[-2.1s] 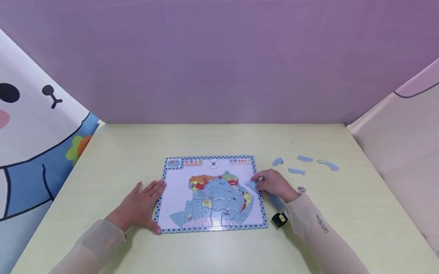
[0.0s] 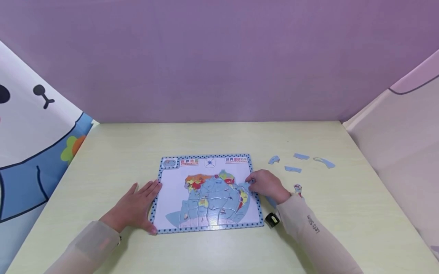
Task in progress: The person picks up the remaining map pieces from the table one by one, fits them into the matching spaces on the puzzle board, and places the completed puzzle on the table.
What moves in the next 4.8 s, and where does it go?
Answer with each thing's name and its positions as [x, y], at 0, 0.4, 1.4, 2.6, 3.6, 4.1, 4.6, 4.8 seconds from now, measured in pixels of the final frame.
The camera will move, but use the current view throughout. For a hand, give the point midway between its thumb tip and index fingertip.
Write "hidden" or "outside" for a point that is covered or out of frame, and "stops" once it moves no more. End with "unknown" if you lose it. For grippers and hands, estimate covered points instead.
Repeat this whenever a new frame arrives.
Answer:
right hand: [246, 187] [246, 187] [245, 188] [244, 186] [243, 187] [243, 187] [254, 175] [258, 176]

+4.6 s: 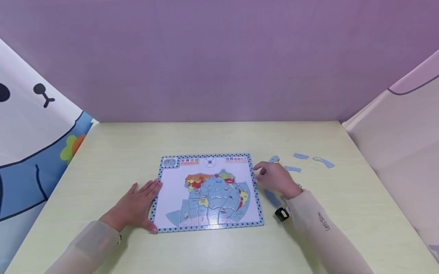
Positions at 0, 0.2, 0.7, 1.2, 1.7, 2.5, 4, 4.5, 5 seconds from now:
right hand: [254, 174] [258, 175] [270, 183] [278, 192] [285, 196] [294, 198] [288, 206] [288, 205] [288, 202]

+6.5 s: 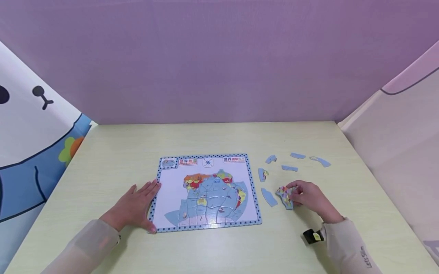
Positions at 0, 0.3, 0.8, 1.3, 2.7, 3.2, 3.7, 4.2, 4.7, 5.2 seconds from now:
multicolored Africa map puzzle piece: [285, 196] [284, 195] [279, 195] [272, 192] [253, 188] [243, 187] [235, 187] [226, 186] [217, 184] [207, 185]
right hand: [287, 194] [286, 194] [281, 191] [273, 189] [254, 182] [244, 182] [236, 183] [226, 183] [218, 180] [207, 179]

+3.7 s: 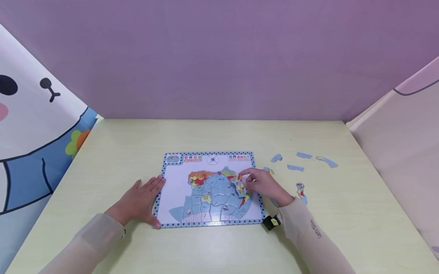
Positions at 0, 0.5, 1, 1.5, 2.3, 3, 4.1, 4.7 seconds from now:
multicolored Africa map puzzle piece: [239, 185] [231, 184] [222, 182] [211, 183] [196, 182] [185, 184] stops
right hand: [240, 181] [231, 181] [223, 178] [212, 177] [195, 178] [185, 180] stops

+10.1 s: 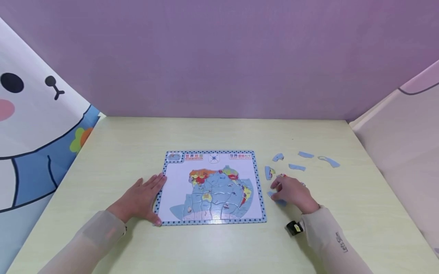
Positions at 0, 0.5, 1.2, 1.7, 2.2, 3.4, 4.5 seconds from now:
long curved blue puzzle piece with white patch: [329, 161] [329, 161] [327, 160] [327, 160] hidden [313, 165] [247, 157]
right hand: [271, 195] [287, 168] [331, 160] [333, 165] unknown

